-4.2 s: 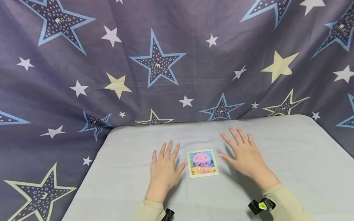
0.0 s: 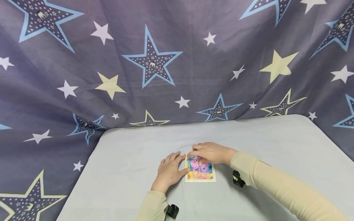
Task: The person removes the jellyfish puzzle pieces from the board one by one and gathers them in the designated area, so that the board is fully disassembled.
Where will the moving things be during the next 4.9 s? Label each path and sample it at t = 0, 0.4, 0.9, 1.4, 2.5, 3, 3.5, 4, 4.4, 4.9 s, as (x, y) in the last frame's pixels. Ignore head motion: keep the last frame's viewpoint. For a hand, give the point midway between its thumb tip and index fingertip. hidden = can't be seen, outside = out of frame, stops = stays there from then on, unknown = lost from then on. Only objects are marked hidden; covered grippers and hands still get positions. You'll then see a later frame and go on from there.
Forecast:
blue and pink corner puzzle piece: (191, 160) (191, 160) (191, 160) (192, 159) (193, 158) (196, 155) (212, 146) (224, 141) (224, 138) (224, 137)
right hand: (190, 161) (189, 161) (189, 161) (189, 163) (186, 162) (190, 158) (206, 148) (217, 141) (218, 138) (218, 139)

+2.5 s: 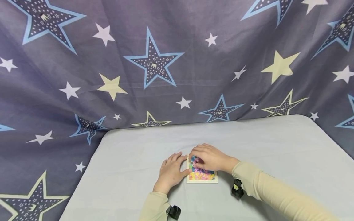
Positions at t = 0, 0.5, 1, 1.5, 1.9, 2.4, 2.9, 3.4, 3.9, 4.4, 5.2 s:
blue and pink corner puzzle piece: (194, 159) (198, 156) (214, 147) (225, 141) (226, 138) stops
right hand: (188, 162) (192, 158) (207, 148) (218, 142) (219, 139) (219, 139) (213, 145) (202, 154) (195, 160) stops

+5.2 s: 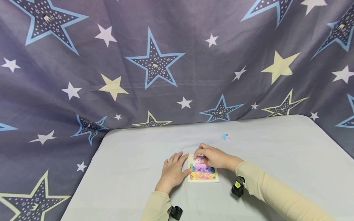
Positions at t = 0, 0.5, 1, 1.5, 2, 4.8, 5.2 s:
pink jellyfish face puzzle piece: (201, 160) (201, 158) (202, 159) (205, 158) (219, 154) hidden (236, 137)
right hand: (195, 160) (194, 159) (195, 157) (199, 154) (213, 150) (220, 143) (212, 153)

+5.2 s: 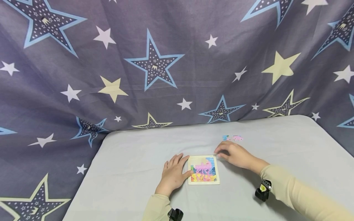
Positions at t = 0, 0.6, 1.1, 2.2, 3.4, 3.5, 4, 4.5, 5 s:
blue corner puzzle piece with pink tab: (211, 161) (211, 162) (211, 161) (211, 160) (232, 151) (235, 151) (246, 147) (248, 140) (247, 137)
right hand: (212, 154) (205, 163) (204, 165) (205, 159) (229, 148) (231, 147) (239, 140) (244, 133) (243, 131)

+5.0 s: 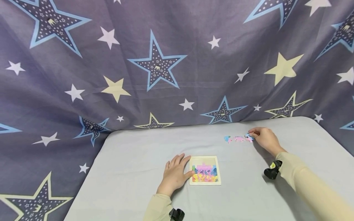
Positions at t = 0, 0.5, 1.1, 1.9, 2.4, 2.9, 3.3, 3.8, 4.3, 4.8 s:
right hand: (245, 132) (245, 133) (239, 138) (209, 161) (198, 168) (195, 168) stops

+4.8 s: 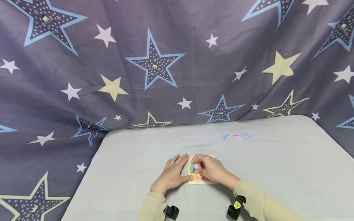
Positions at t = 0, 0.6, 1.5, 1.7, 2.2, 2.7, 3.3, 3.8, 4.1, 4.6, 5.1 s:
green and pink puzzle piece: (195, 168) (196, 168) (204, 157) (211, 151) (224, 144) (229, 142) (228, 145) stops
right hand: (191, 167) (192, 168) (201, 156) (208, 149) (222, 143) (229, 141) (229, 143) (225, 142) (214, 148) (202, 160) (198, 167)

